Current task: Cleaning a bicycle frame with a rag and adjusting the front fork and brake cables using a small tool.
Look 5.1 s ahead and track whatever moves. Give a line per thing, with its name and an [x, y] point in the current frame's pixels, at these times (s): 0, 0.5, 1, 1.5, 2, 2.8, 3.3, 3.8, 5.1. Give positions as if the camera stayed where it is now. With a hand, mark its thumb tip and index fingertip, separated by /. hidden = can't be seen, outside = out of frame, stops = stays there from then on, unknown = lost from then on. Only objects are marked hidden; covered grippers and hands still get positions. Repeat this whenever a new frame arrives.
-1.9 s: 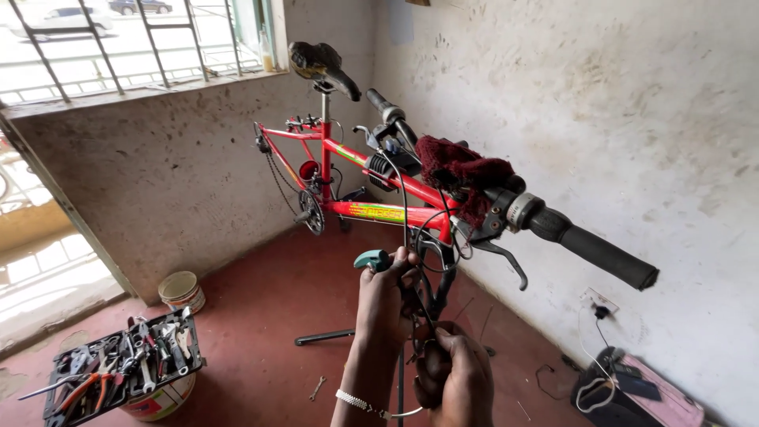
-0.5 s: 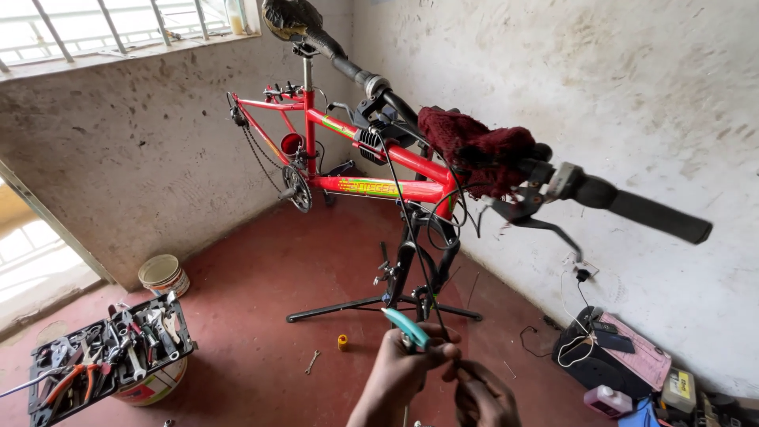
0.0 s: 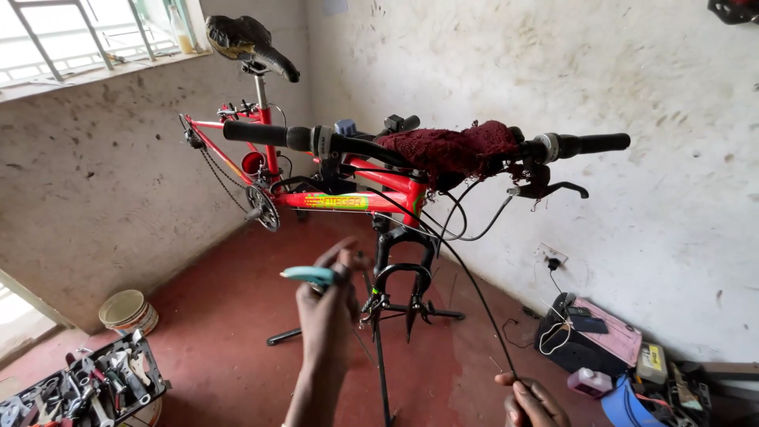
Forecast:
teal T-handle hex key: [310, 276] [366, 341] [359, 369] [354, 388] [325, 379] [320, 394] [347, 399] [356, 391] [377, 383]
black brake cable with metal guide tube: [466, 273] [459, 271] [450, 274] [445, 287] [435, 274] [425, 276] [436, 279] [438, 275] [452, 295]
left hand: [347, 256]/[354, 244] [395, 325]/[412, 339] [389, 374]/[397, 365] [388, 394]/[393, 391] [357, 364]/[362, 364] [353, 373]/[359, 371] [383, 386]/[391, 398] [391, 388]/[394, 388] [427, 385]/[429, 381]
right hand: [516, 389]/[497, 379] [465, 355]/[450, 361] [409, 343]/[396, 340] [402, 375]/[391, 374] [413, 377]/[390, 390] [414, 392]/[404, 384] [428, 409]/[422, 395] [415, 419]/[411, 423] [442, 367]/[435, 357]

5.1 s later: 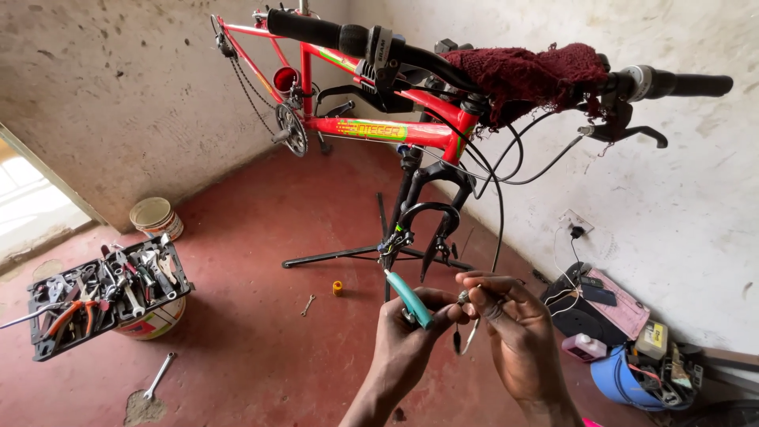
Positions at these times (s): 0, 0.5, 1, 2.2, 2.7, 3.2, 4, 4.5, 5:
teal T-handle hex key: [409, 300] [407, 302] [417, 295] [421, 293] [425, 292] [421, 296] [430, 306] [426, 297] [433, 305]
black brake cable with metal guide tube: [500, 225] [497, 224] [493, 224] [500, 226] [497, 225] [494, 224] [480, 217] [489, 217] [486, 219]
left hand: [461, 308]/[462, 306] [466, 306]/[467, 293] [471, 304]/[472, 302] [473, 296]/[475, 323] [474, 298]/[477, 320] [474, 292]/[468, 312] [476, 325]/[475, 339] [479, 307]/[461, 342] [473, 307]/[468, 321]
right hand: [477, 295]/[470, 285] [479, 294]/[470, 285] [485, 298]/[483, 287] [487, 308]/[477, 302] [489, 305]/[483, 304] [487, 304]/[475, 287] [492, 309]/[485, 321] [482, 321]/[478, 307] [488, 308]/[479, 317]

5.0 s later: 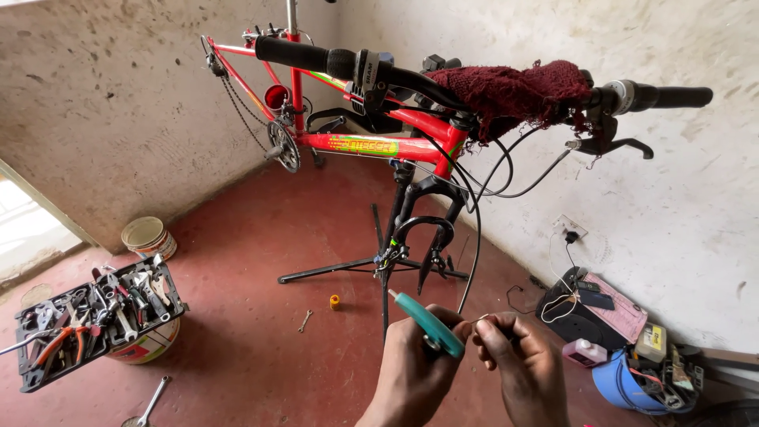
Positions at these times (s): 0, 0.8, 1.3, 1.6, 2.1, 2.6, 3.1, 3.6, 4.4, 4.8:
teal T-handle hex key: [429, 325] [435, 349] [437, 351] [436, 353] [350, 337] [312, 347] [319, 348] [316, 338] [328, 327] [332, 325]
black brake cable with metal guide tube: [479, 235] [478, 241] [481, 242] [486, 246] [481, 248] [466, 244] [468, 245] [470, 240] stops
left hand: [470, 326]/[465, 340] [458, 345]/[465, 352] [471, 334]/[467, 359] [482, 344]/[484, 354] [390, 318]/[405, 317] [338, 327]/[352, 319] [344, 325]/[356, 324] [342, 317]/[353, 321] [360, 311]/[374, 330] [367, 313]/[377, 329]
right hand: [485, 325]/[476, 334] [482, 350]/[484, 361] [500, 346]/[499, 357] [500, 335]/[495, 334] [501, 347]/[511, 341] [513, 324]/[515, 317] [354, 286]/[347, 239] [359, 288]/[359, 293] [369, 317]/[363, 310] [372, 311]/[379, 325]

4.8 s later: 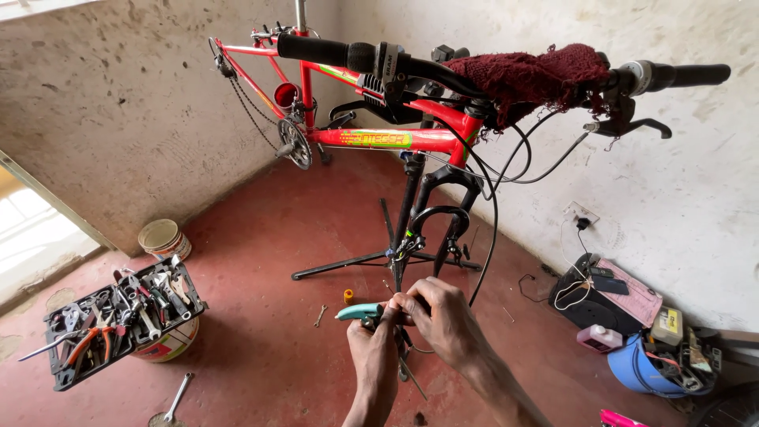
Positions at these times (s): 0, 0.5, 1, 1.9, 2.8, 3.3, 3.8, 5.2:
teal T-handle hex key: [359, 312] [358, 311] [379, 312] [381, 337] [397, 354] [442, 323] [436, 306] [434, 275]
black brake cable with metal guide tube: [495, 225] [497, 226] [499, 228] [494, 233] [483, 232] [469, 214] [456, 204] [479, 172]
left hand: [392, 299]/[403, 314] [393, 296]/[409, 311] [415, 301]/[423, 316] [411, 322]/[414, 323] [431, 336]/[434, 363] [472, 325]/[470, 330] [463, 303]/[460, 306] [464, 271]/[455, 272]
right hand: [398, 297]/[405, 310] [416, 300]/[414, 295] [424, 313]/[424, 311] [487, 340]/[483, 336] [452, 343]/[445, 351] [475, 323]/[473, 334] [476, 313]/[472, 312] [494, 243]/[494, 257]

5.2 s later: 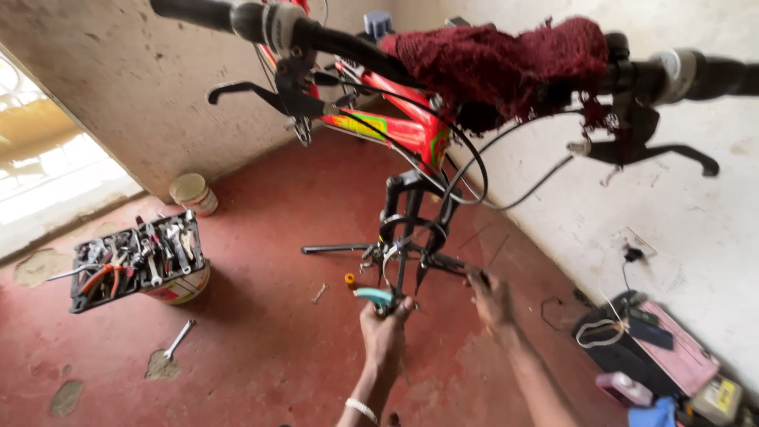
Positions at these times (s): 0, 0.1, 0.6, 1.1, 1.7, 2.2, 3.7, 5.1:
teal T-handle hex key: [375, 297] [374, 291] [425, 248] [433, 246] [431, 257] [436, 268] [430, 266] [429, 267]
black brake cable with metal guide tube: [457, 184] [451, 201] [454, 185] [428, 179] [427, 184] [413, 185] [388, 176] [389, 174]
black bicycle handlebar and front fork: [480, 77] [480, 77] [480, 77] [466, 89] [467, 88] [461, 86] [462, 94] [469, 89]
left hand: [412, 299]/[401, 298] [413, 290]/[398, 286] [461, 261]/[452, 261] [479, 256]/[459, 266] [456, 282]/[446, 281] [447, 294]/[437, 292] [419, 284]/[427, 294] [417, 283]/[438, 290]
right hand: [467, 271]/[467, 287] [471, 265]/[472, 285] [483, 260]/[469, 282] [473, 272]/[456, 295] [464, 272]/[447, 287] [462, 279]/[452, 302] [445, 302]/[431, 299] [465, 321]/[450, 319]

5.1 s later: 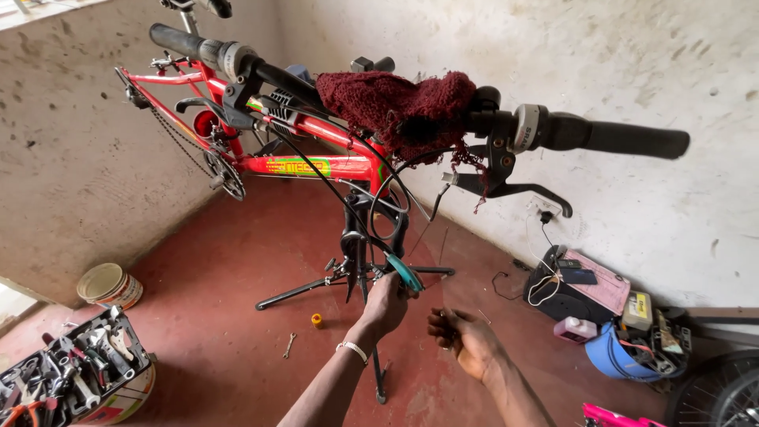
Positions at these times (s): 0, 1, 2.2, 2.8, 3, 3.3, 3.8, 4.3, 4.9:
teal T-handle hex key: [403, 273] [407, 263] stops
black brake cable with metal guide tube: [344, 202] [361, 202] [370, 209] [379, 205] stops
left hand: [398, 291]/[416, 291] [413, 286]/[423, 283] [419, 274]/[420, 280] [418, 271]/[421, 272] [418, 272]/[422, 274] [420, 271]/[422, 278] [419, 273]/[422, 280] stops
right hand: [446, 310]/[433, 313] [449, 296]/[442, 290] [443, 296]/[443, 286] [436, 275]/[437, 273] [433, 271]/[439, 273] [435, 275]/[437, 276] [441, 270]/[440, 277] [440, 271]/[436, 283] [434, 271]/[432, 281]

